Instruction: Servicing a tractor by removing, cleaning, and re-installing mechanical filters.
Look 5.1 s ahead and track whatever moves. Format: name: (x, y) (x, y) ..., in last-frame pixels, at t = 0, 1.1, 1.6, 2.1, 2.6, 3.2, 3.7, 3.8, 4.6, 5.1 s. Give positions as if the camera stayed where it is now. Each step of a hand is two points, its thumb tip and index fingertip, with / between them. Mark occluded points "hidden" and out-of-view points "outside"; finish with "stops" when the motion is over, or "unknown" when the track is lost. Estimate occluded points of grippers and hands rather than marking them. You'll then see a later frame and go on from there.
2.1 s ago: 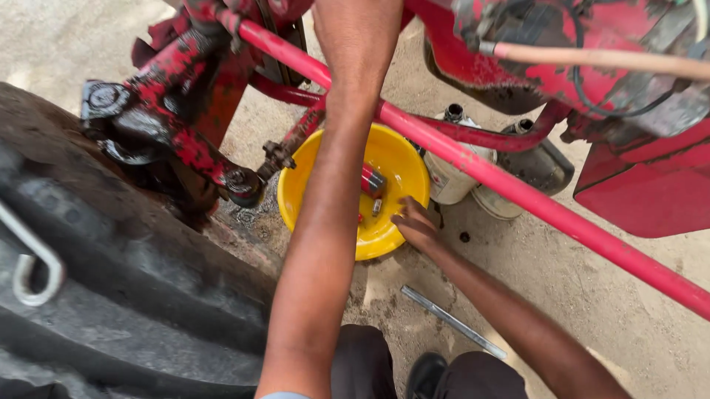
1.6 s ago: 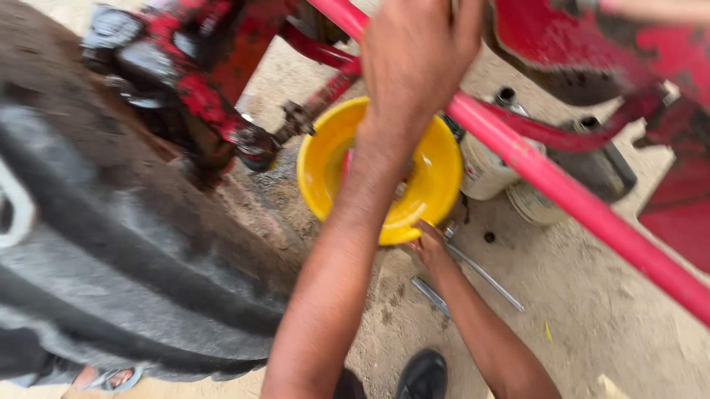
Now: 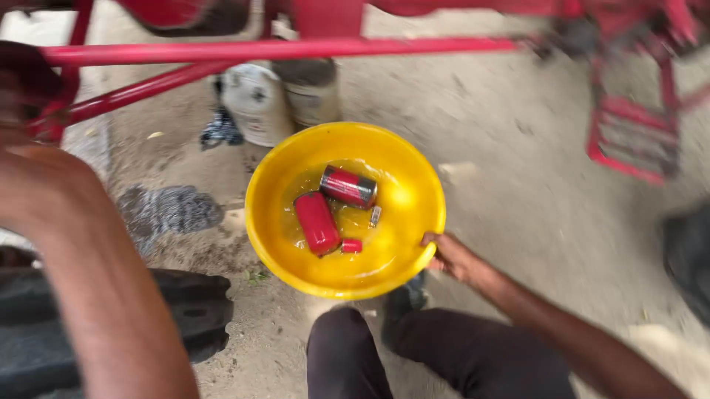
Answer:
yellow plastic basin: (346, 211) (441, 246) (395, 270) (349, 254) stops
dark maroon rag: hidden (452, 192) (385, 174) (376, 249) (377, 253) (378, 258) (367, 242) (367, 248) (368, 290) (371, 275)
large red filter canister: (316, 223) (418, 249) (368, 276) (324, 251) (324, 251) (324, 251) (324, 251) (324, 251) (314, 257) (326, 264)
red filter canister with dark end: (348, 186) (446, 223) (393, 241) (347, 229) stops
small red metal cup: (351, 246) (430, 273) (390, 302) (350, 293) stops
small metal mesh strainer: (375, 216) (462, 251) (417, 277) hidden hidden (361, 310) stops
right hand: (424, 244)/(418, 246) (489, 296)/(484, 293) (452, 311)/(448, 310) (398, 254)/(406, 232) (376, 280)/(362, 266) (388, 260)/(387, 252) (362, 244)/(365, 238) (365, 242)/(362, 230) (369, 288)/(365, 277) (370, 279)/(365, 269)

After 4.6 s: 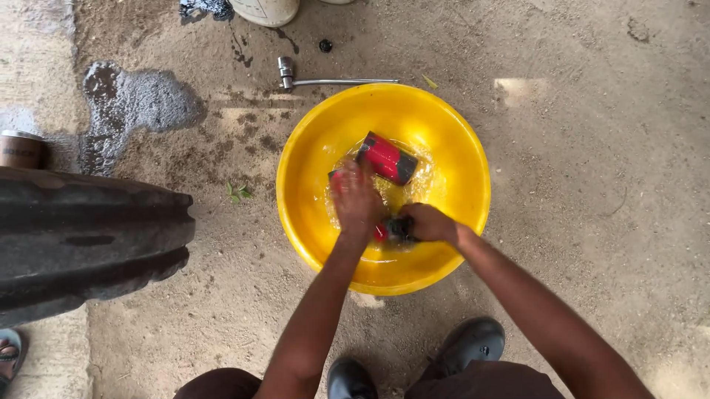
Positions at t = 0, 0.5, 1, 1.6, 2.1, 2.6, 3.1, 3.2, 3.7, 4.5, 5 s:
dark maroon rag: (401, 228) (408, 214) (416, 173) (417, 237) (418, 219) (425, 214) (433, 208) (436, 201) (446, 231) (440, 185) (431, 194)
large red filter canister: (343, 191) (357, 203) (381, 203) (346, 194) (360, 207) stops
small red metal cup: (379, 232) (379, 232) (379, 232) (379, 232) (386, 224) (392, 216) (398, 209) (400, 204) (403, 205) (409, 207) (388, 195)
left hand: (378, 191)/(362, 168) (349, 180)/(350, 178) (368, 175)/(377, 175) (375, 193)/(357, 164) (397, 218)/(389, 214) (413, 201)/(417, 201) (409, 204)/(416, 199) (406, 201)/(414, 195) (418, 201)/(418, 194) (423, 187)/(422, 181) (398, 162)/(397, 172)
right hand: (403, 227)/(399, 212) (407, 218)/(401, 205) (417, 166)/(421, 160) (424, 234)/(411, 221) (418, 221)/(416, 208) (399, 209)/(397, 202) (430, 208)/(437, 198) (431, 220)/(437, 204) (455, 214)/(439, 208) (431, 187)/(439, 178) (455, 193)/(451, 189)

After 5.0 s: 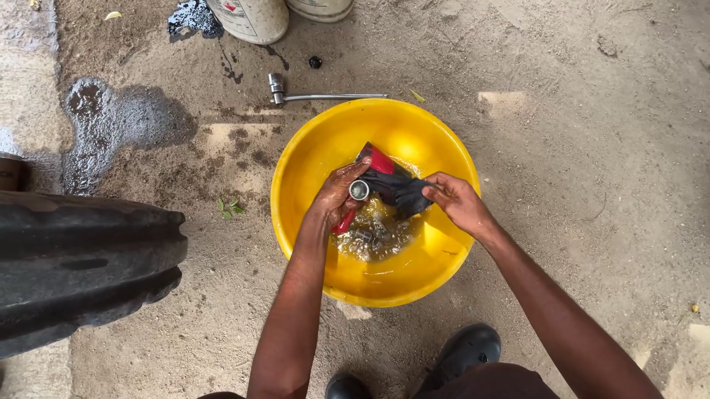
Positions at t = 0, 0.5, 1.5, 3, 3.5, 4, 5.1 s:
dark maroon rag: (402, 192) (396, 206) (405, 239) (376, 218) (402, 204) (393, 215) (408, 203)
small red metal cup: (358, 191) (370, 207) (381, 187) (373, 179) (367, 173) (363, 190) (376, 194)
left hand: (368, 160)/(369, 170) (390, 185)/(390, 184) (382, 169)/(380, 172) (363, 170)/(364, 162) (357, 164)/(365, 163) (365, 173)/(371, 178) (381, 194)/(384, 179)
right hand: (424, 190)/(420, 187) (394, 208)/(398, 198) (388, 213)/(379, 188) (388, 209)/(378, 197) (397, 225)/(410, 201) (397, 226)/(404, 209) (409, 196)/(414, 191)

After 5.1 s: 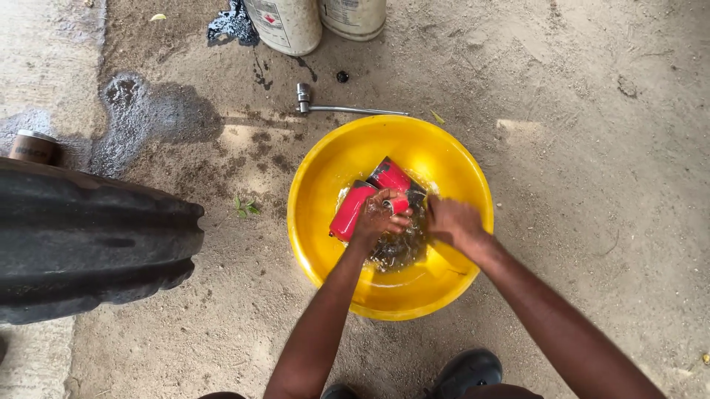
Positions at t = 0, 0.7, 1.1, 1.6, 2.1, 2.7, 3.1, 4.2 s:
dark maroon rag: (427, 216) (418, 233) (415, 250) (417, 226) (419, 199) (418, 207) stops
small red metal cup: (397, 205) (390, 214) (388, 209) (405, 221) (401, 216) (395, 208) (390, 202) (402, 189)
left hand: (400, 206)/(404, 192) (392, 195)/(398, 206) (390, 191)/(398, 207) (400, 207)/(409, 201) (398, 204)/(401, 191) (415, 203)/(409, 192) (406, 194)/(403, 193) (408, 166)/(410, 168)
right hand: (429, 210)/(434, 206) (416, 241)/(425, 226) (410, 241)/(403, 237) (406, 217)/(403, 214) (412, 205)/(427, 200) (426, 193)/(420, 190) (441, 200)/(452, 210) (433, 193)/(434, 195)

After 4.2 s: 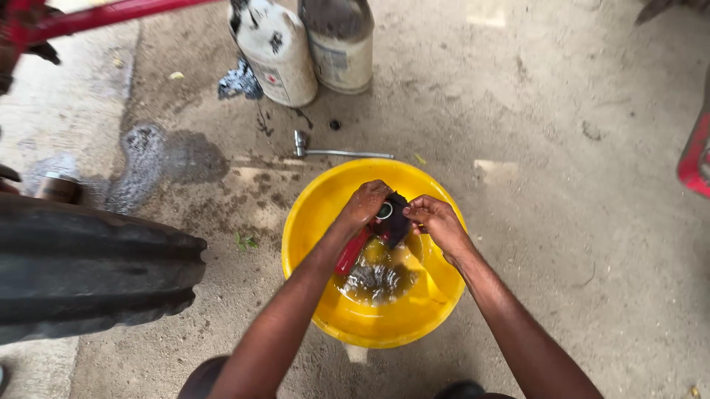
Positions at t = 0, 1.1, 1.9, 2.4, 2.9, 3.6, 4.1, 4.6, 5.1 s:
dark maroon rag: (395, 222) (414, 211) (413, 214) (440, 202) (395, 286) (398, 282) (421, 234) (411, 213) (400, 190)
small red metal cup: (383, 211) (416, 183) (420, 180) (387, 176) (391, 197) (394, 220) (393, 214) (394, 219) (395, 212)
left hand: (387, 189)/(391, 192) (419, 169)/(406, 180) (414, 173)/(415, 173) (377, 169)/(386, 162) (384, 175)/(395, 187) (396, 195)/(403, 211) (395, 194)/(399, 195) (401, 209)/(403, 212) (405, 210)/(411, 208)
right hand: (406, 210)/(407, 213) (413, 197)/(405, 192) (424, 196)/(421, 192) (460, 189)/(454, 177) (393, 279)/(392, 276) (402, 296)/(401, 280) (410, 230)/(402, 232) (395, 199)/(394, 203) (399, 195)/(404, 195)

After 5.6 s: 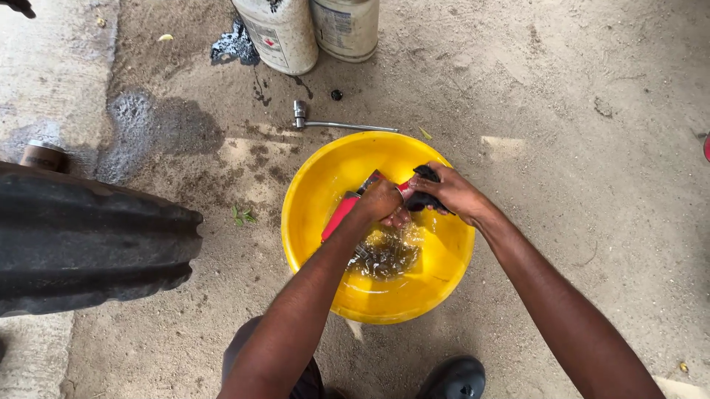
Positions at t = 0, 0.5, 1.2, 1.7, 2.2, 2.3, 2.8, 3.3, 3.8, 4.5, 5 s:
dark maroon rag: (425, 190) (432, 180) (419, 231) (408, 253) (408, 253) (408, 253) (408, 253) (408, 253) (389, 272) (400, 218) (418, 235)
small red metal cup: (405, 188) (411, 177) (403, 186) (425, 187) (426, 189) (426, 189) (427, 191) (419, 190) (411, 192) stops
small metal mesh strainer: (371, 263) (371, 263) (371, 263) (371, 263) hidden hidden hidden hidden hidden hidden (408, 235)
left hand: (409, 191)/(408, 192) (407, 184)/(409, 185) (398, 197)/(393, 172) (420, 206)/(414, 187) (411, 218)/(407, 197) (408, 216)/(406, 198) (401, 203)/(403, 187) (380, 242)/(382, 236) (380, 251)/(376, 247) (384, 212)/(400, 221) (394, 214)/(408, 229)
right hand: (412, 180)/(412, 181) (420, 182)/(420, 167) (409, 226)/(412, 214) (415, 188)/(423, 182) (425, 226)/(433, 221) (436, 238)/(441, 237) (422, 198)/(421, 186) (421, 200)/(426, 186) (396, 274)/(390, 260) (406, 215)/(412, 210) (420, 223)/(423, 221)

